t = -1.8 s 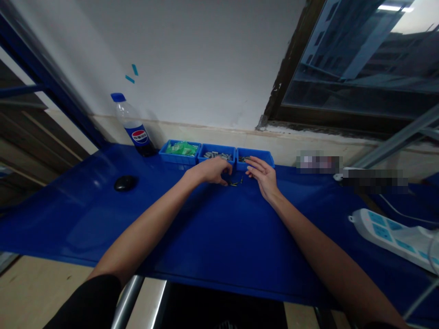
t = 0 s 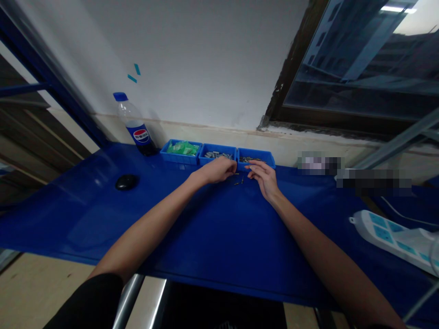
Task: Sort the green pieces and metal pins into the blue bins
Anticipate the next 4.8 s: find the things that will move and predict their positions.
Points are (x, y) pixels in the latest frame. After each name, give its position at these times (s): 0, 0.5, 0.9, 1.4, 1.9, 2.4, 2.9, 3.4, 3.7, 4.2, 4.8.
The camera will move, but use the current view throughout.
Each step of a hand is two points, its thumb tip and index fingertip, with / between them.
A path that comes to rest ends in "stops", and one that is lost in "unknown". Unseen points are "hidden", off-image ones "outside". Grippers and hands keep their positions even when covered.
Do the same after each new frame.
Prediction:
left hand: (230, 174)/(233, 175) (237, 170)/(240, 168) (237, 172)/(240, 168) (237, 170)/(237, 170) (222, 178)/(227, 178) (226, 176)/(230, 178) (239, 172)/(240, 171) (239, 172)/(238, 169) (239, 173)/(238, 171) (236, 175)/(234, 173) (236, 182)/(242, 186)

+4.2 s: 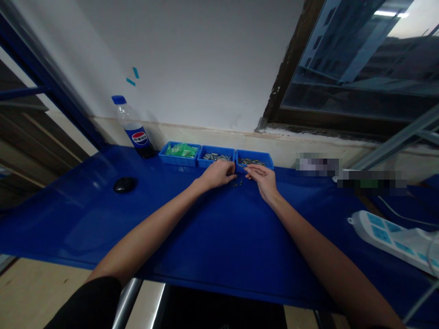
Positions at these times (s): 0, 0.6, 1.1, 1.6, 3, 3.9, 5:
thin metal pin: (235, 186) (236, 179) (237, 175) (241, 161) hidden hidden hidden
thin metal pin: (241, 184) hidden hidden hidden (240, 182) (241, 175) (244, 162)
left hand: (235, 177)/(233, 175) (235, 184)/(241, 187) (231, 175)/(238, 177) (239, 164)/(242, 163) (235, 182)/(241, 184) (237, 177)/(245, 173) (240, 170)/(243, 164)
right hand: (246, 170)/(247, 167) (252, 167)/(253, 160) (252, 168)/(252, 162) (251, 168)/(249, 166) (255, 169)/(252, 161) (257, 168)/(253, 164) (251, 169)/(247, 167)

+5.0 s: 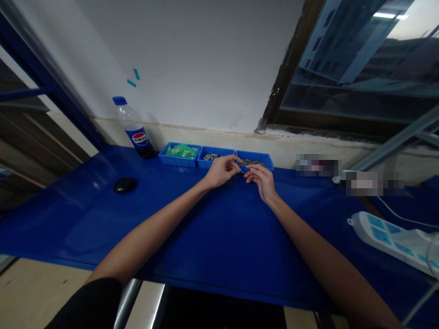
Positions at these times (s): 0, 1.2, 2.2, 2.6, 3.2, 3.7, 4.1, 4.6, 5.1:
bunch of thick silver pins: (210, 157) (210, 157) (210, 157) (210, 157) (217, 157) (218, 160) (217, 163) stops
left hand: (240, 171)/(242, 164) (234, 180)/(230, 183) (233, 183)/(230, 187) (228, 187)/(225, 189) (207, 171)/(218, 161) (208, 170)/(216, 169) (207, 175)/(215, 173) (209, 176)/(219, 175) (220, 178)/(221, 173)
right hand: (251, 169)/(247, 168) (248, 168)/(249, 170) (240, 180)/(249, 192) (241, 180)/(242, 183) (240, 179)/(243, 187) (241, 178)/(244, 186) (234, 176)/(235, 174) (230, 173)/(235, 170) (231, 170)/(237, 174)

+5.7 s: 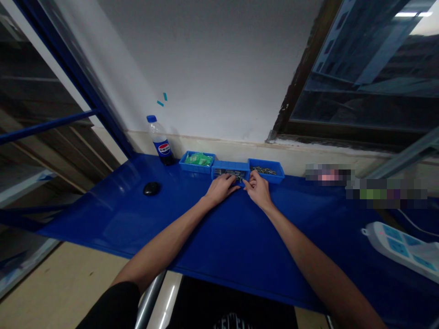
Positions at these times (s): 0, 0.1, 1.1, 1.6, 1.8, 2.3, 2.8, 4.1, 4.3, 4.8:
blue plastic bin: (266, 171) (266, 171) (266, 171) (266, 171) (266, 171) (266, 171) (266, 171) (212, 164) (211, 165) (217, 170)
bunch of thick silver pins: (230, 174) (230, 174) (229, 184) (235, 187) (237, 189) (224, 190) stops
bunch of thin dark metal pins: (265, 171) (265, 171) (265, 171) (265, 171) (265, 171) (265, 171) (264, 171) (215, 164) (214, 164) (224, 175)
left hand: (239, 188)/(234, 185) (239, 189)/(234, 186) (237, 189)/(231, 189) (240, 191)/(237, 182) (236, 185)/(232, 182) (237, 188)/(231, 180) (237, 183)/(236, 171) (205, 159)/(206, 151) (205, 159)/(207, 152) (216, 165)/(211, 154)
right hand: (243, 180)/(248, 182) (243, 180)/(249, 183) (245, 184)/(244, 185) (244, 182)/(245, 184) (242, 173)/(248, 176) (242, 164)/(245, 160) (256, 178)/(257, 174) (242, 183)/(246, 178) (232, 188)/(241, 181) (238, 186)/(241, 179)

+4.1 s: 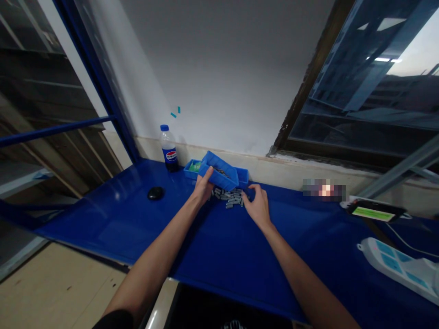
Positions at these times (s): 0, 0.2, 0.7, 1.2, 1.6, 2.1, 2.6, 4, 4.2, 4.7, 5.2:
blue plastic bin: (219, 172) (218, 173) (224, 177) (228, 181) (241, 181) (253, 180) (256, 178) (268, 178) (266, 180) stops
bunch of thin dark metal pins: (222, 172) (220, 172) (229, 182) (233, 192) (237, 199) (241, 206) stops
left hand: (212, 166)/(212, 160) (213, 167)/(212, 161) (221, 173)/(216, 162) (235, 183)/(222, 164) (250, 189)/(233, 162) (262, 194)/(247, 162) (265, 187)/(251, 157) (246, 194)/(240, 181) stops
right hand: (244, 192)/(248, 188) (234, 197)/(243, 190) (240, 195)/(243, 189) (248, 192)/(245, 190) (251, 186)/(247, 185) (255, 190)/(249, 186) unknown

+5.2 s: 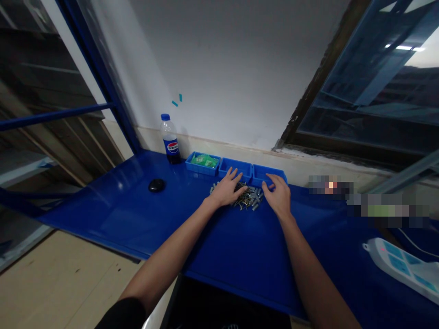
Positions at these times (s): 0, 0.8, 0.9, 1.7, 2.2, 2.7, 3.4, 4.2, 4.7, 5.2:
blue plastic bin: (202, 164) (199, 160) (199, 156) (221, 169) (253, 178) (253, 182) (219, 165) (201, 162) (203, 164) (203, 164)
bunch of green pieces: (204, 161) (201, 155) (202, 150) (230, 168) hidden hidden (238, 191) (238, 191) (238, 191) (245, 193)
left hand: (246, 188)/(242, 174) (211, 178)/(210, 182) (212, 171)/(212, 171) (235, 183)/(220, 159) (247, 195)/(253, 158) (247, 198)/(256, 165) (223, 168)/(215, 148) (214, 177)/(214, 185) (215, 175)/(214, 167) (241, 180)/(245, 175)
right hand: (263, 183)/(264, 175) (207, 165)/(208, 167) (210, 162)/(211, 164) (225, 174)/(224, 158) (268, 180)/(257, 175) (266, 183)/(258, 190) (262, 180)/(256, 181) (211, 169)/(212, 168) (235, 164)/(233, 162) (271, 191)/(276, 191)

